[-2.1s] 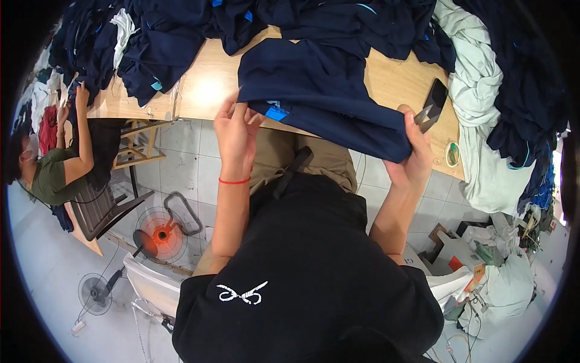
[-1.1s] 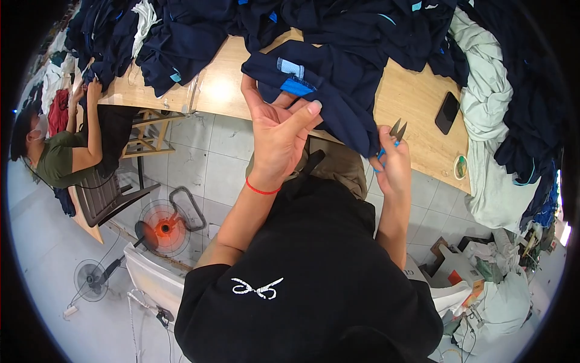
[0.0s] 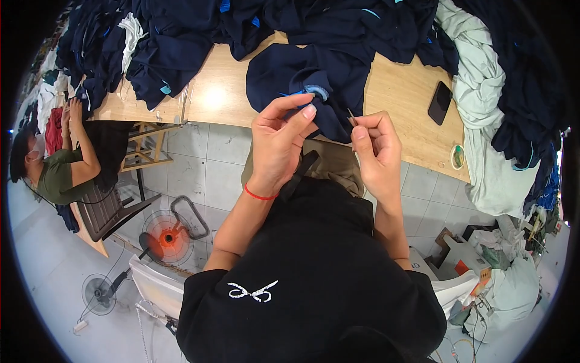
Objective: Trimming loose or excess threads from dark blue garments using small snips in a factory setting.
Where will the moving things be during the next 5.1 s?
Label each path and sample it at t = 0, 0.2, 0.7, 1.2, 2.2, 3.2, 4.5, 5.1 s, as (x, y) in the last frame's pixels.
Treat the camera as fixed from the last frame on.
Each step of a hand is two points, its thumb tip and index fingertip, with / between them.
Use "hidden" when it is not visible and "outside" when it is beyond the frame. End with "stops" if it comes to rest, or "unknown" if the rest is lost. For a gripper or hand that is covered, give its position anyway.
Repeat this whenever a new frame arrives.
blue-handled thread snips: (355, 125) (357, 136) (352, 140) (353, 135) (357, 135) (351, 146) (350, 144) (393, 129)
left hand: (308, 111)/(308, 94) (309, 115)/(307, 96) (311, 127)/(310, 105) (312, 128)/(310, 106) (329, 136)/(321, 96) (320, 128)/(314, 101) (320, 132)/(315, 105) (298, 107)/(279, 69)
right hand: (354, 128)/(356, 127) (344, 133)/(352, 127) (330, 140)/(344, 132) (335, 131)/(349, 129) (335, 132)/(337, 125) (332, 143)/(344, 132) (332, 140)/(342, 137) (373, 118)/(369, 115)

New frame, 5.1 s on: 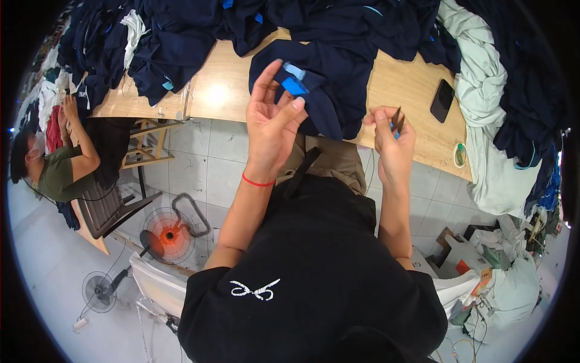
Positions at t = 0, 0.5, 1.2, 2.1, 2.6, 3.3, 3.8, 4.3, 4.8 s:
navy shorts with blue trim: (317, 83) (313, 87) (308, 87) (316, 101) (313, 94) (322, 90) (309, 81) stops
blue-handled thread snips: (397, 125) (394, 135) (373, 113) (418, 122) (402, 129) (407, 128) (379, 139) (368, 130) (361, 134)
left hand: (302, 101)/(283, 63) (243, 95)/(246, 87) (265, 117)/(264, 110) (205, 114)/(217, 115) (206, 105)/(236, 77) (222, 87)/(258, 76) (337, 117)/(339, 98) (308, 107)/(287, 70) (315, 117)/(286, 71)
right hand: (377, 114)/(373, 111) (380, 136)/(376, 130) (357, 110)/(354, 106) (410, 121)/(407, 127) (403, 110)/(399, 120) (409, 107)/(400, 110) (358, 116)/(348, 110) (386, 118)/(354, 112) (340, 132)/(354, 122)

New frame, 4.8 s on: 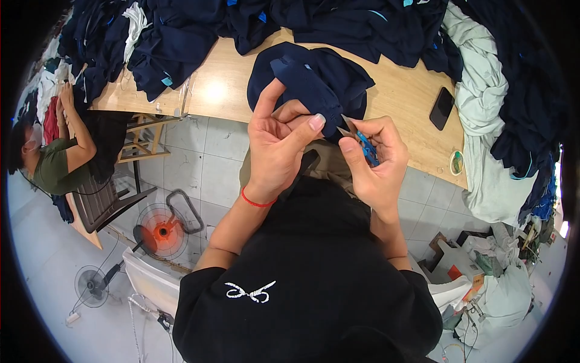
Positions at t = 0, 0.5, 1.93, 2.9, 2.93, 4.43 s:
blue-handled thread snips: (361, 141) (362, 144) (364, 141) (398, 132) (394, 134) (376, 95)
left hand: (316, 122)/(287, 73) (321, 127)/(292, 74) (324, 122)/(310, 79) (286, 110)/(293, 93) (277, 116)/(284, 98) (298, 114)/(288, 104)
right hand: (339, 138)/(354, 129) (340, 139)/(353, 135) (339, 136)/(357, 129) (392, 123)/(391, 110) (384, 125)/(382, 113) (369, 89)/(373, 84)

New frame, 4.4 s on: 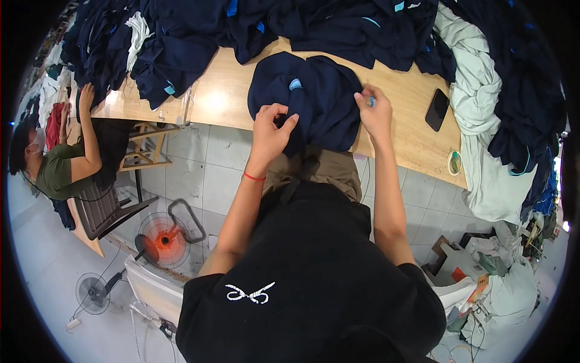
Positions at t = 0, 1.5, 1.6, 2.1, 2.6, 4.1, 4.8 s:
navy shorts with blue trim: (308, 98) (301, 79) (299, 82) (296, 96) (296, 103) (294, 86) (296, 86)
blue-handled thread snips: (371, 100) (374, 100) (375, 105) (379, 125) (369, 126) (368, 127) (374, 128)
left hand: (296, 121)/(286, 111) (299, 126)/(294, 118) (292, 127)/(288, 121) (215, 114)/(227, 107) (238, 118)/(247, 103) (313, 132)/(314, 126) (318, 138)/(316, 132)
right hand: (364, 94)/(367, 89) (364, 98)/(366, 95) (361, 103)/(364, 102) (373, 120)/(365, 114) (353, 129)/(344, 116) (340, 136)/(339, 112) (344, 134)/(346, 114)

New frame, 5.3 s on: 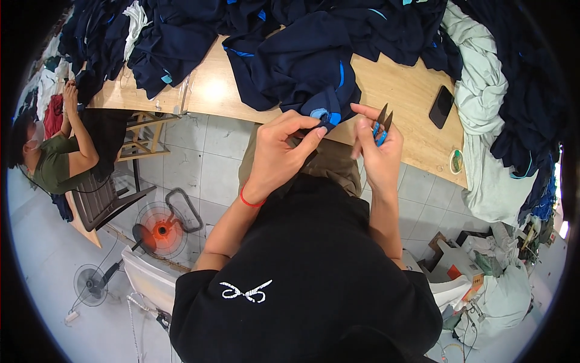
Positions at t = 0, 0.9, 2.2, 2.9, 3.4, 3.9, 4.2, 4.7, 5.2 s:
navy shorts with blue trim: (295, 71) (332, 79) (302, 80) (298, 85) (297, 85) (298, 86) (296, 93) (295, 93) (324, 106)
blue-handled thread snips: (381, 128) (416, 126) (373, 142) (352, 138) (363, 134) (377, 126) (384, 122) (350, 56) (407, 110)
left hand: (323, 132)/(319, 126) (301, 92)/(303, 95) (341, 120)/(338, 106) (319, 141)/(312, 124) (321, 135)/(324, 124) (307, 122)/(312, 116) (258, 108)/(254, 102) (281, 110)/(273, 125) (293, 109)/(278, 114)
right hand: (354, 122)/(352, 109) (398, 108)/(401, 106) (351, 137)/(350, 131) (332, 134)/(331, 131) (342, 133)/(341, 128) (331, 132)/(338, 112) (371, 110)/(366, 109) (341, 58)/(341, 59) (385, 108)/(392, 114)

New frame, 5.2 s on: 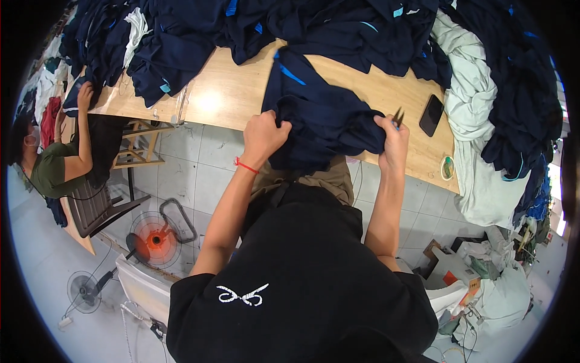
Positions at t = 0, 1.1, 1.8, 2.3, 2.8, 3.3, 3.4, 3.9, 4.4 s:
navy shorts with blue trim: (317, 118) (318, 133) (315, 118) (313, 121) (316, 121) (322, 110) (323, 109) (312, 110) (317, 112)
blue-handled thread snips: (397, 120) hidden (429, 156) (428, 157) (428, 165) (467, 165) (465, 163) (462, 160) (460, 160)
left hand: (288, 121)/(273, 126) (181, 111)/(191, 108) (186, 105)/(220, 87) (185, 107)/(222, 87) (211, 103)/(220, 97) (198, 108)/(198, 92) (193, 111)/(193, 95) (212, 107)/(202, 88) (223, 108)/(209, 87)
right hand: (376, 119)/(383, 125) (455, 135)/(444, 133) (435, 134)/(434, 132) (437, 133)/(435, 134) (443, 137)/(441, 133) (461, 143)/(465, 140) (459, 145)/(459, 141) (456, 142)/(457, 139) (449, 144)/(457, 136)

